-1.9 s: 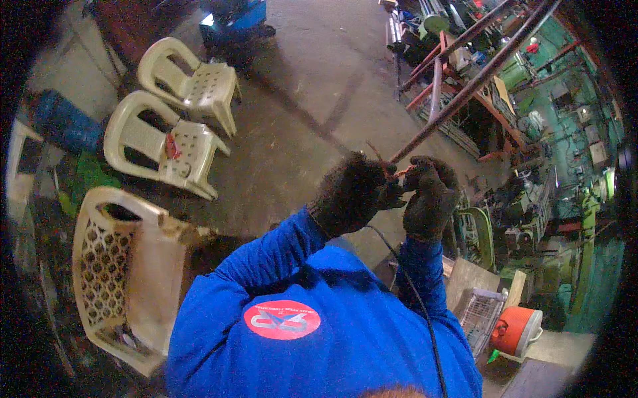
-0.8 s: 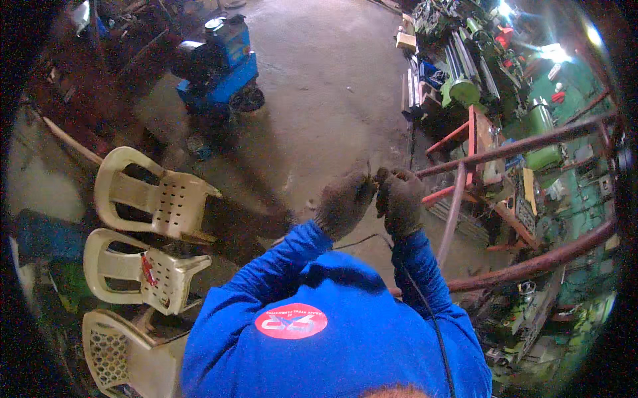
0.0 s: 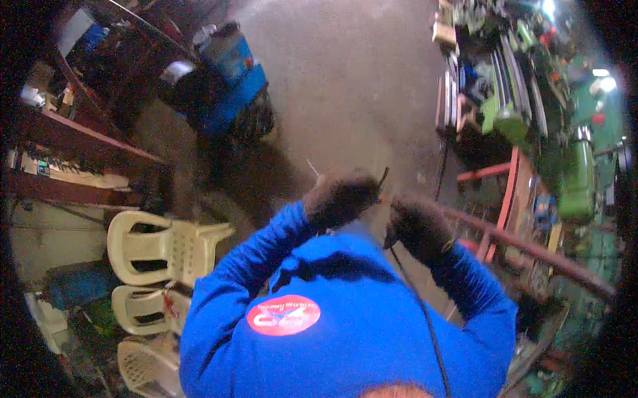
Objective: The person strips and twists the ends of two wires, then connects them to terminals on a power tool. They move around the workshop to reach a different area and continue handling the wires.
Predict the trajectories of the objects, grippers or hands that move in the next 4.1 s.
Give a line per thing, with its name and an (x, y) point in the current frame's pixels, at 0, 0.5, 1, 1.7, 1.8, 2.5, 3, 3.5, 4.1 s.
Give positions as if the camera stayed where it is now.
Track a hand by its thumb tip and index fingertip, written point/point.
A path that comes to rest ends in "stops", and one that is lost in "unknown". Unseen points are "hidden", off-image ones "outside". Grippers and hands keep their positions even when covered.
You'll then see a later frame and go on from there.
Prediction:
short cable with two stripped copper ends: (378, 194) (391, 56) (381, 16) outside outside outside outside outside outside
left hand: (369, 202)/(367, 192) (395, 51)/(395, 66) (380, 14)/(383, 21) outside outside outside outside outside outside
right hand: (397, 214)/(391, 208) (404, 68)/(405, 69) (399, 6)/(399, 11) outside outside outside outside outside outside

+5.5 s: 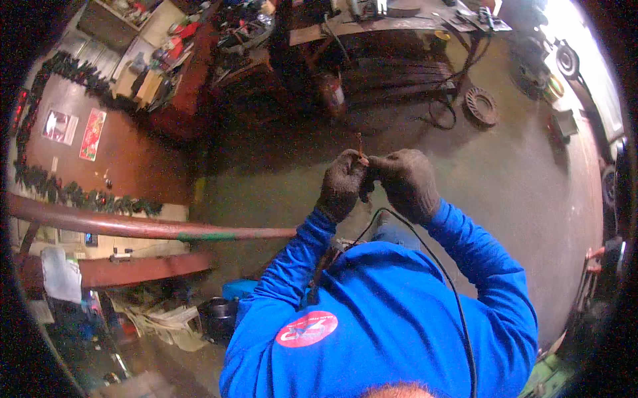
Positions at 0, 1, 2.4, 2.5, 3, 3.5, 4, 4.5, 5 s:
short cable with two stripped copper ends: (363, 162) (280, 96) (244, 39) (244, 36) (242, 39) (247, 30) (256, 32) stops
left hand: (364, 160)/(365, 162) (279, 95)/(282, 97) (244, 36)/(248, 40) (245, 34)/(248, 38) (244, 36)/(245, 40) (244, 26)/(248, 32) (258, 29)/(261, 34) (253, 30)/(254, 34) (254, 33)/(256, 38)
right hand: (375, 183)/(370, 166) (291, 110)/(293, 107) (287, 31)/(289, 23) (275, 34)/(277, 26) (309, 21)/(312, 11) (268, 29)/(268, 18) (265, 28)/(268, 29) (273, 27)/(277, 18) (266, 22)/(264, 23)

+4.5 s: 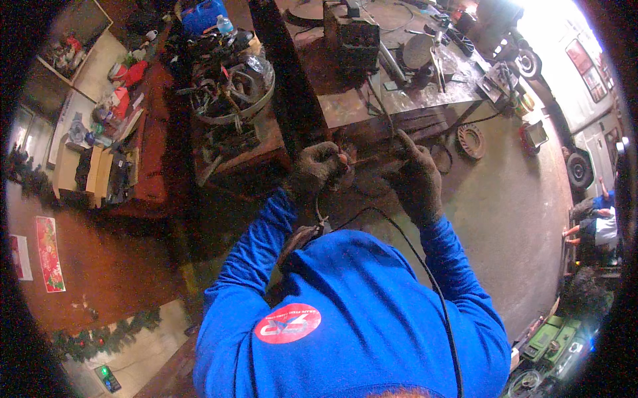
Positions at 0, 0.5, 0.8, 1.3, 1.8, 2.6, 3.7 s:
short cable with two stripped copper ends: (342, 161) (343, 163) (319, 157) (338, 168) (318, 163) (316, 170) (345, 114)
left hand: (345, 154)/(344, 161) (344, 157)/(344, 166) (323, 152)/(324, 160) (340, 167)/(342, 167) (316, 163)/(320, 164) (309, 168)/(315, 164) (344, 107)/(348, 113)
right hand: (394, 165)/(395, 145) (391, 159)/(380, 156) (404, 165)/(403, 152) (368, 173)/(368, 167) (362, 165)/(360, 154) (333, 171)/(337, 167) (377, 118)/(376, 108)

